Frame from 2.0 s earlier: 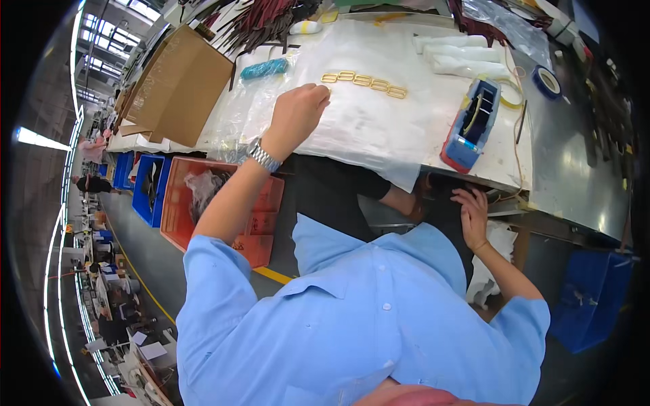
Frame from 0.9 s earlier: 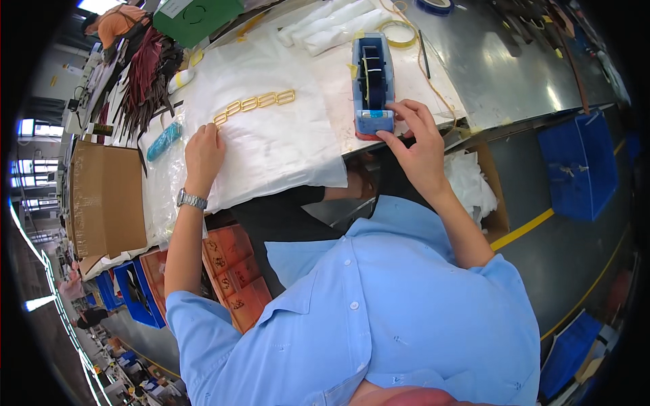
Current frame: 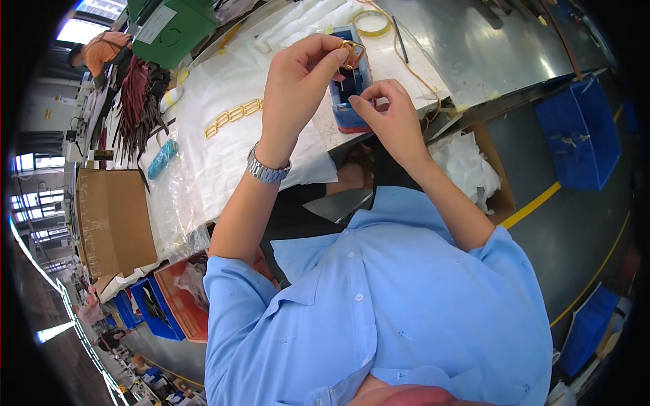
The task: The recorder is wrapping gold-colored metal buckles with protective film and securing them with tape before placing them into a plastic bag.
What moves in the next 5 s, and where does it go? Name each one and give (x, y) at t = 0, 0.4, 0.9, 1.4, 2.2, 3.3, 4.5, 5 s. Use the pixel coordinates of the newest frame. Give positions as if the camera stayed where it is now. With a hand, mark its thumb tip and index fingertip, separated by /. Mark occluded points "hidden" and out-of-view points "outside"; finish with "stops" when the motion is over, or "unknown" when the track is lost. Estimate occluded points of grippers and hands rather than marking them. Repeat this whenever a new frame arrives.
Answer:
gold metal buckle: (350, 55) (330, 41) (342, 158) (334, 145) (351, 155) (348, 155) (354, 143) (352, 139)
blue protective film tape: (352, 104) (350, 103) (356, 132) (353, 129) (354, 131) (351, 125) (354, 117) (352, 115)
left hand: (344, 52)/(349, 51) (320, 40)/(330, 37) (331, 156)/(335, 159) (328, 140)/(332, 146) (344, 150)/(347, 156) (341, 147)/(348, 153) (348, 144)/(360, 150) (346, 137)/(361, 145)
right hand: (351, 102)/(362, 101) (355, 101)/(357, 105) (363, 158)/(360, 160) (359, 158)/(352, 164) (356, 171)/(349, 176) (365, 162)/(347, 169) (382, 138)/(367, 149) (364, 129)/(349, 134)

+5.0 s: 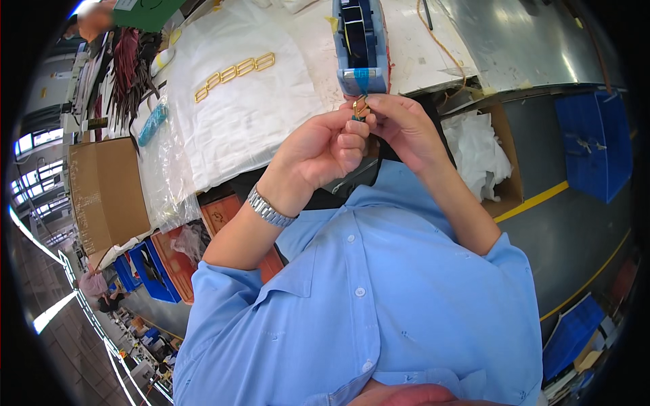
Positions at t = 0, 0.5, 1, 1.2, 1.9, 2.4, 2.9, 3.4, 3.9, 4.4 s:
gold metal buckle: (360, 109) (352, 110) (356, 102) (357, 108) (349, 101) (350, 96) (351, 102) (352, 96) (342, 91) (351, 101)
left hand: (353, 106)/(370, 117) (346, 132)/(345, 118) (353, 107)/(355, 106) (349, 98)/(353, 106) (349, 84)/(345, 99) (346, 109)/(345, 90) (344, 109)/(346, 97) (346, 89)/(346, 86) (340, 98)/(331, 87) (346, 95)/(343, 105)
right hand: (375, 98)/(356, 102) (376, 100)/(347, 100) (375, 110)/(356, 109) (371, 120)/(354, 119) (363, 93)/(349, 95) (367, 90)/(349, 92) (365, 104)/(351, 102) (370, 96)/(352, 94) (363, 91)/(343, 91) (367, 109)/(351, 108)

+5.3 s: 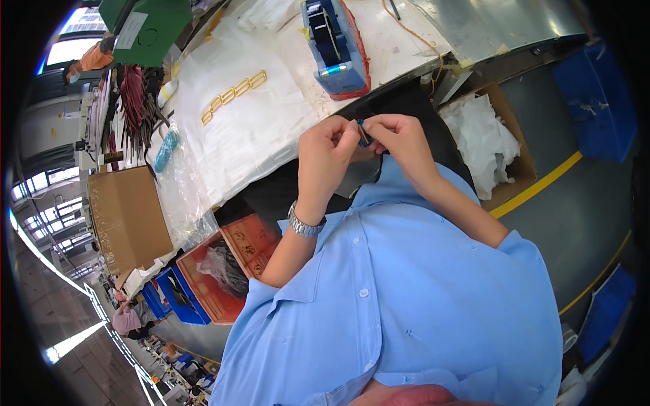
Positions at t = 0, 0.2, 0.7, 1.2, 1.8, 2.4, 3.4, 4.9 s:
gold metal buckle: (363, 133) (353, 144) (303, 134) (268, 120) stops
gold metal buckle: (258, 79) (258, 79) (258, 79) (258, 79) (242, 76) (331, 3) (326, 124) (347, 134)
blue protective film tape: (333, 70) (333, 70) (333, 70) (333, 70) (333, 70) (338, 68) (339, 110) (340, 97)
left hand: (353, 122)/(350, 137) (348, 137)/(351, 138) (293, 125)/(295, 124) (253, 94)/(250, 91) (240, 72)/(237, 71) (328, 5)/(322, 6) (314, 123)/(321, 128) (340, 133)/(344, 136)
right hand: (363, 121)/(359, 128) (362, 135)/(362, 136) (324, 138)/(319, 140) (343, 145)/(334, 132) (346, 64)/(360, 60) (340, 68)/(353, 63) (355, 150)/(356, 155) (367, 141)/(357, 149)

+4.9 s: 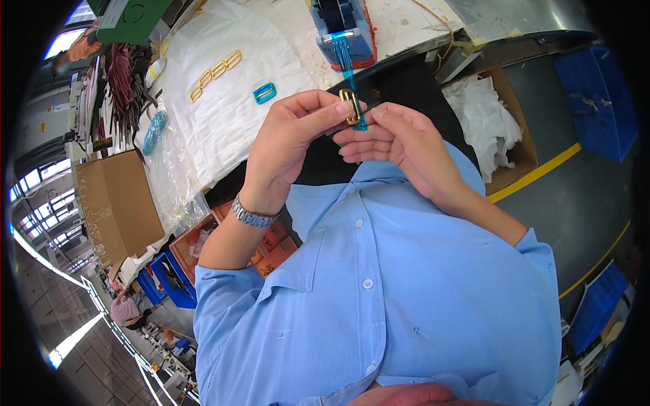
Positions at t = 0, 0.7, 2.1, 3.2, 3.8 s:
gold metal buckle: (350, 107) (351, 107) (353, 84) (347, 76) (344, 75)
blue protective film tape: (345, 65) (345, 61) (343, 51) (341, 47) (338, 44)
left hand: (342, 106)/(346, 109) (338, 98)/(351, 105) (346, 93)/(356, 94) (342, 71)/(346, 81) (340, 66)/(330, 79)
right hand: (372, 115)/(361, 124) (368, 115)/(349, 119) (349, 96)/(341, 79) (366, 69)/(346, 80) (349, 64)/(337, 69)

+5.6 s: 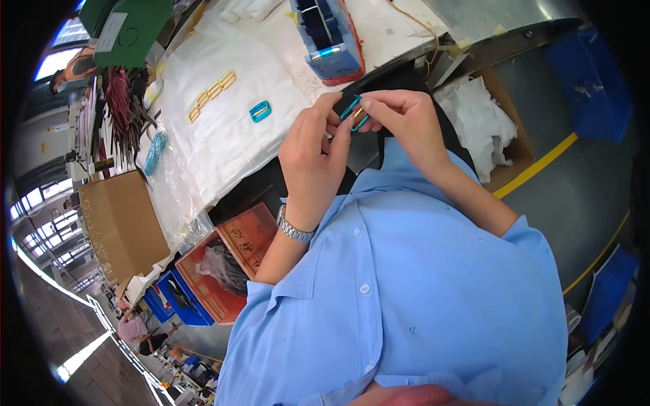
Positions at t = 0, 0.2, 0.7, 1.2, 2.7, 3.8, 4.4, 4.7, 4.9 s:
gold metal buckle: (355, 114) (342, 116) (315, 129) (254, 112) (260, 108) stops
gold metal buckle: (227, 79) (227, 79) (227, 79) (227, 79) outside (342, 148) (347, 143) (349, 141) (351, 139)
blue protective film tape: (326, 53) (326, 53) (326, 53) (326, 53) (332, 49) (343, 95) (342, 93) (340, 88) (341, 86)
left hand: (348, 120)/(338, 103) (343, 120)/(334, 99) (329, 138)/(312, 114) (268, 116)/(259, 100) (320, 0)/outside (336, 144)/(338, 149) (343, 139)/(344, 143) (347, 137)/(347, 141) (349, 137)/(346, 141)
right hand: (365, 103)/(353, 104) (350, 108)/(344, 105) (330, 115)/(325, 116) (329, 131)/(322, 127) (332, 50)/(349, 43) (358, 154)/(349, 154) stops

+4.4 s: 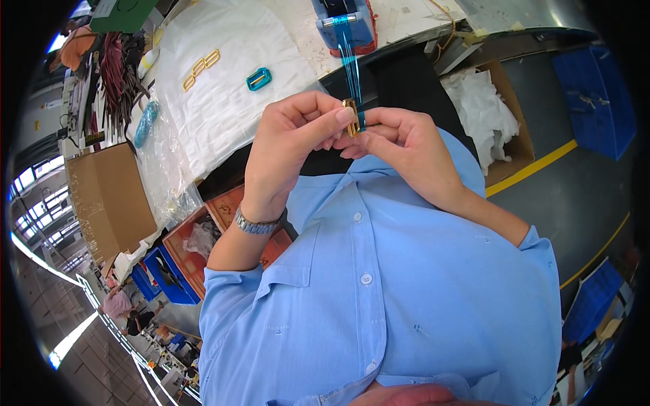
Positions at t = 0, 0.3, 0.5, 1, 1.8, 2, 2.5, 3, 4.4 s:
gold metal buckle: (351, 117) (354, 116) (355, 114) (354, 113) (355, 96) (354, 90) (350, 84) (344, 69) (341, 52)
blue protective film tape: (349, 66) (348, 60) (348, 59) (349, 58) (347, 49) (348, 47) (346, 46) (342, 36) (338, 31)
left hand: (347, 113)/(347, 118) (351, 111)/(350, 116) (353, 112)/(349, 117) (347, 108)/(358, 109) (345, 83)/(358, 102) (346, 87)/(353, 108) (345, 103)/(347, 93) (339, 63)/(340, 74) (339, 78)/(332, 66)
right hand: (360, 132)/(344, 129) (356, 133)/(345, 131) (356, 130)/(348, 129) (360, 131)/(345, 129) (350, 117)/(345, 91) (348, 110)/(347, 90) (346, 95)/(343, 94) (352, 88)/(338, 94) (333, 68)/(329, 57)

